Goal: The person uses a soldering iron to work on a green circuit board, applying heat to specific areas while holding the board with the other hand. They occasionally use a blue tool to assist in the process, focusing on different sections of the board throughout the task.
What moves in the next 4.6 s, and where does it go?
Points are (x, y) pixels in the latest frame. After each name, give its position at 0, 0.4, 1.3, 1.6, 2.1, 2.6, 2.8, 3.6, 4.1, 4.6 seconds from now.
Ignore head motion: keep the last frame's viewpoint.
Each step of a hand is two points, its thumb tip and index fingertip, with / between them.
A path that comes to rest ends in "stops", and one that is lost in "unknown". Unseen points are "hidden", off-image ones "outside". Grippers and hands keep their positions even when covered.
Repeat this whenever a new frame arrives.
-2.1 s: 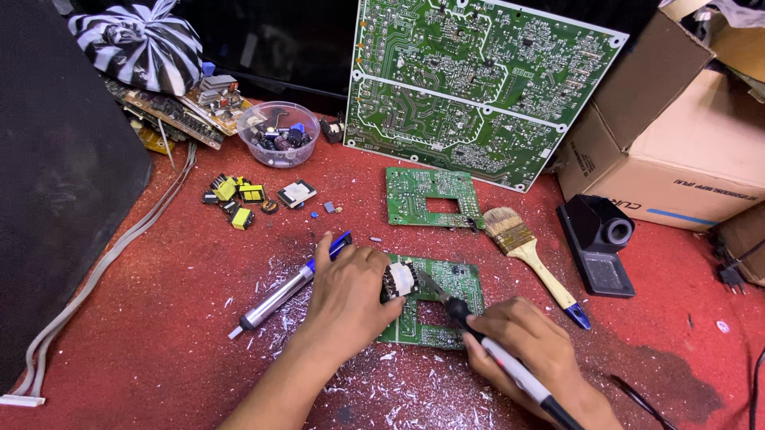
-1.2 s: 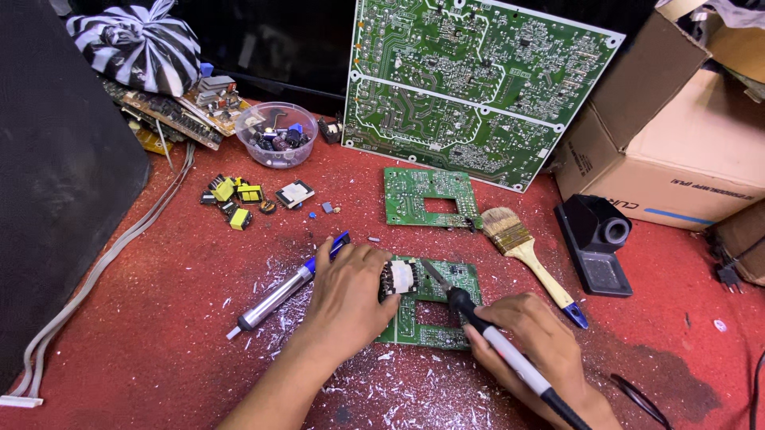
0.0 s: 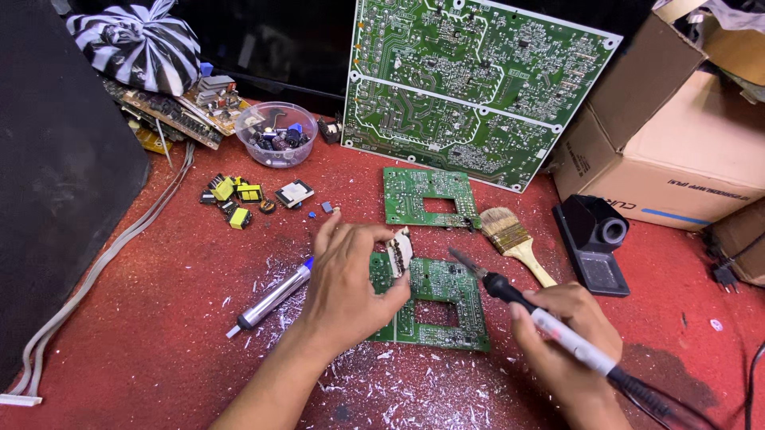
white and black soldering iron: (544, 321) (528, 301) (494, 334) (489, 335) (475, 328) (472, 327) (468, 328) (535, 317) (495, 328) (484, 342)
small white and black transformer: (399, 253) (393, 270) (395, 269) (396, 269) (395, 268) (396, 269) (396, 269) (394, 271) stops
left hand: (408, 274)/(389, 236) (412, 286)/(387, 256) (411, 293)/(386, 253) (412, 292)/(386, 254) (410, 293)/(386, 256) (410, 293)/(389, 256) (410, 294)/(389, 256) (403, 281)/(394, 267) (397, 305)/(372, 257) (401, 297)/(375, 259)
right hand: (514, 306)/(527, 297) (505, 296)/(513, 270) (476, 326)/(486, 304) (467, 328)/(481, 305) (456, 328)/(464, 303) (452, 331)/(457, 304) (447, 331)/(451, 305) (511, 304)/(516, 284) (465, 319)/(469, 304) (456, 334)/(459, 318)

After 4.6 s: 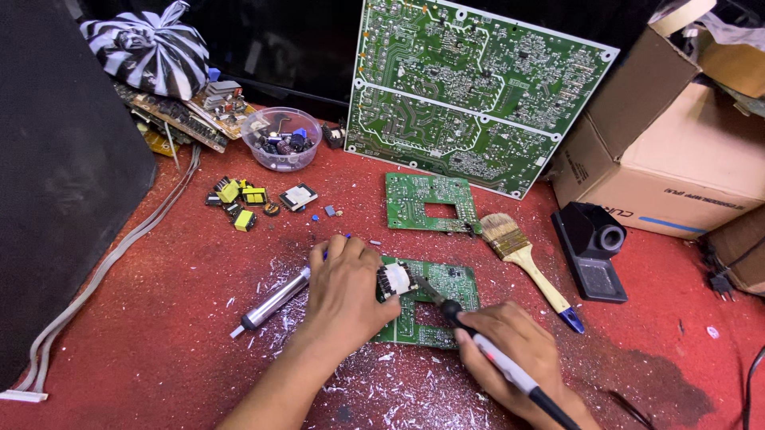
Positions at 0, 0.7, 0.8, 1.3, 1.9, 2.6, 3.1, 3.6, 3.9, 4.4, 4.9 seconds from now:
white and black soldering iron: (484, 344) (482, 334) (477, 337) (478, 339) (482, 341) (485, 341) (486, 340) (486, 335) (486, 330) (485, 332) (495, 318)
left hand: (402, 299)/(377, 262) (408, 294)/(388, 263) (407, 293)/(387, 262) (407, 295)/(389, 262) (404, 295)/(391, 257) (405, 296)/(396, 261) (405, 300)/(397, 261) (406, 298)/(398, 262) (406, 298)/(397, 265) (407, 299)/(396, 260) (409, 294)/(388, 260)
right hand: (457, 336)/(460, 319) (454, 327)/(458, 303) (450, 328)/(452, 309) (451, 333)/(456, 313) (456, 333)/(456, 315) (457, 331)/(459, 316) (456, 331)/(459, 315) (456, 325)/(460, 306) (457, 321)/(463, 302) (457, 324)/(459, 303) (468, 310)/(471, 287)

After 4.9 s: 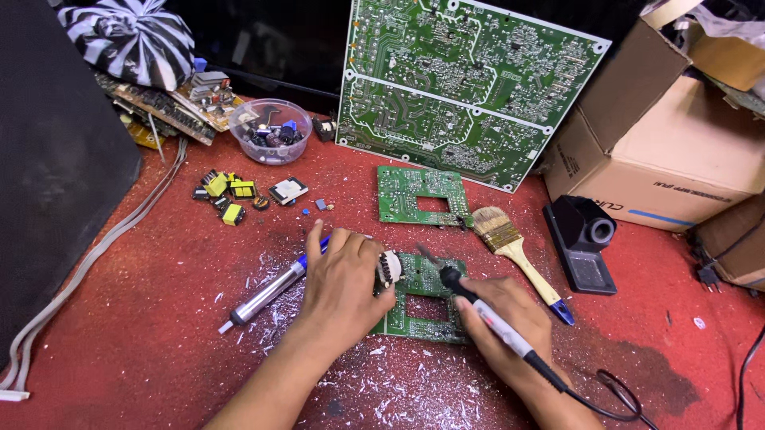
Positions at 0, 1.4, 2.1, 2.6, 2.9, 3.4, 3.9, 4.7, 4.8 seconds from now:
white and black soldering iron: (485, 312) (558, 287) (571, 285) (571, 280) (570, 279) (552, 274) (545, 263) (550, 262) (543, 263)
small green circuit board with cutout: (412, 297) (422, 283) (414, 253) (409, 250) (410, 250) (414, 248) (433, 256) (440, 268) (443, 279)
small white and black transformer: (390, 268) (312, 236) stops
left hand: (399, 289)/(379, 255) (415, 312)/(412, 303) (374, 236)/(362, 217) (366, 225)/(362, 214) (369, 226)/(364, 217) (364, 233)/(356, 243) (386, 247)/(370, 250) (418, 286)/(417, 288) (427, 299)/(424, 301)
right hand: (458, 304)/(461, 281) (533, 271)/(541, 257) (546, 259)/(551, 253) (546, 258)/(552, 248) (546, 257)/(553, 246) (523, 259)/(529, 238) (528, 257)/(531, 232) (535, 258)/(536, 232) (528, 259)/(527, 232)

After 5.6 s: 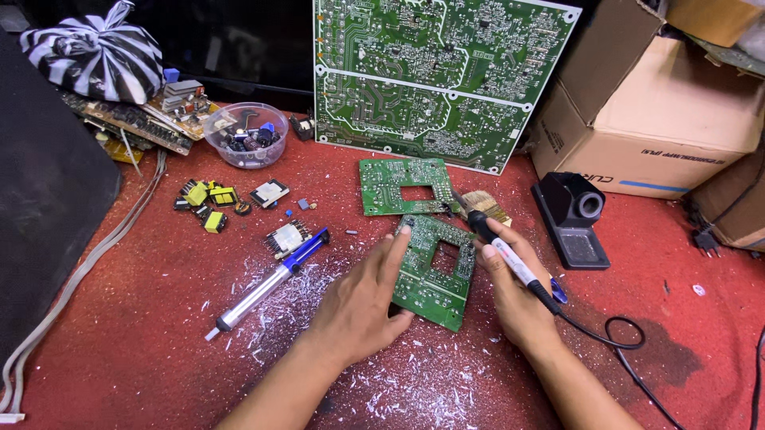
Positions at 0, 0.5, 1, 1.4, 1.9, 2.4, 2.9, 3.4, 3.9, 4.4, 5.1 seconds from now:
white and black soldering iron: (502, 248) (489, 250) (540, 239) (548, 246) (545, 245) (544, 246) (542, 247) (524, 249) stops
small green circuit board with cutout: (432, 272) (419, 277) stops
blue and silver desoldering pump: (270, 283) (270, 283) (275, 273) (278, 274) (252, 223) (274, 229) (299, 223) (299, 235) (293, 250) (318, 261) (324, 246)
left hand: (412, 319)/(405, 227) (426, 357)/(410, 242) (307, 270)/(284, 254) (302, 277)/(292, 264) (230, 190)/(249, 190) (261, 214)/(279, 203) (306, 215)/(328, 210) (283, 221)/(323, 214) (266, 208)/(310, 192) (292, 221)/(317, 195) (297, 215)/(327, 201)
right hand: (487, 249)/(488, 222) (477, 254)/(475, 224) (524, 233)/(519, 215) (535, 238)/(522, 227) (539, 236)/(518, 237) (537, 239)/(516, 239) (533, 241)/(511, 242) (519, 240)/(498, 251) (519, 243)/(497, 253) (518, 243)/(497, 252) (509, 241)/(506, 244)

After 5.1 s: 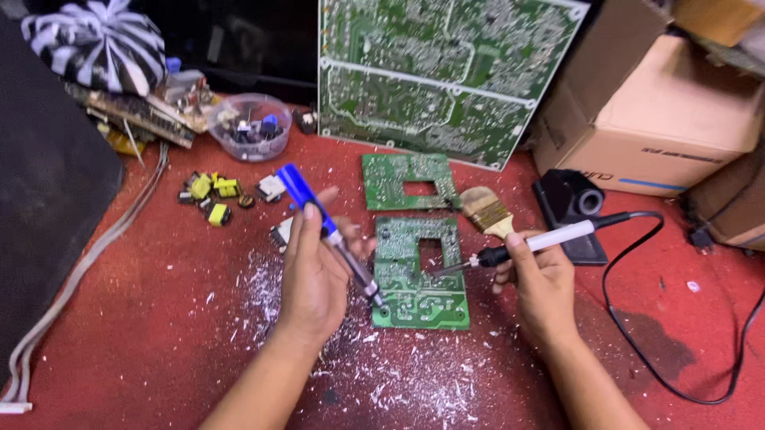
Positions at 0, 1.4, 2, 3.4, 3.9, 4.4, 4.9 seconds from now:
white and black soldering iron: (532, 244) (520, 286) (509, 287) (476, 286) (480, 291) (561, 273) (537, 282)
blue and silver desoldering pump: (335, 239) (356, 254) (356, 254) (357, 254) (357, 255) (381, 253) (341, 239)
left hand: (308, 208)/(336, 194) (335, 240)/(371, 237) (338, 241)/(374, 239) (336, 241)/(372, 237) (336, 243)/(372, 236) (394, 265)/(411, 249) (345, 236)/(367, 219)
right hand: (514, 236)/(511, 239) (497, 281)/(492, 281) (476, 284)/(479, 289) (439, 271)/(457, 292) (442, 276)/(460, 291) (540, 252)/(539, 270) (508, 265)/(509, 280)

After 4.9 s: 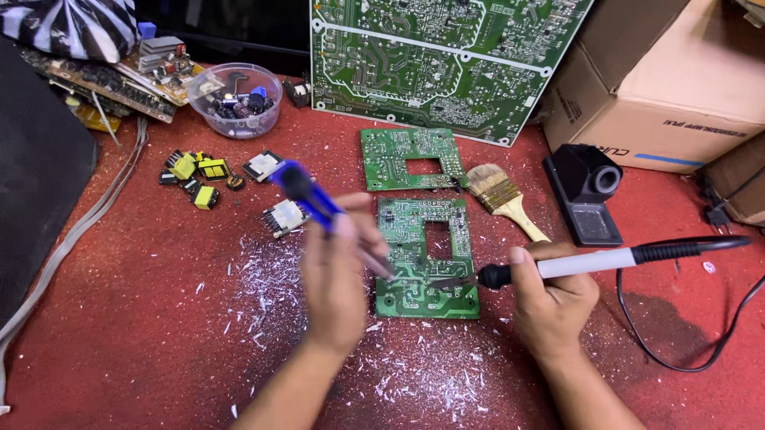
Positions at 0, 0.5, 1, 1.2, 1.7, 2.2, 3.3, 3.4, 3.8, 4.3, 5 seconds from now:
white and black soldering iron: (550, 269) (538, 270) (566, 253) (585, 242) (591, 240) (584, 242) (529, 261) (530, 261) (531, 265) (529, 272) (515, 301)
blue and silver desoldering pump: (338, 227) (305, 227) (385, 264) (381, 284) (379, 288) (380, 284) (341, 224) (338, 223) (366, 242) stops
left hand: (343, 224)/(367, 203) (279, 200)/(319, 204) (431, 283)/(416, 276) (409, 301)/(404, 298) (408, 300)/(403, 289) (402, 297)/(401, 288) (319, 206)/(346, 191) (309, 205)/(345, 195) (344, 219)/(377, 214) (352, 225)/(381, 216) (372, 232)/(385, 219)
right hand: (518, 250)/(519, 266) (507, 253)/(509, 272) (537, 233)/(536, 243) (564, 218)/(561, 228) (569, 217)/(569, 227) (563, 220)/(563, 226) (498, 247)/(497, 257) (498, 248)/(499, 261) (499, 251)/(497, 267) (493, 258)/(495, 273) (470, 290)/(486, 306)

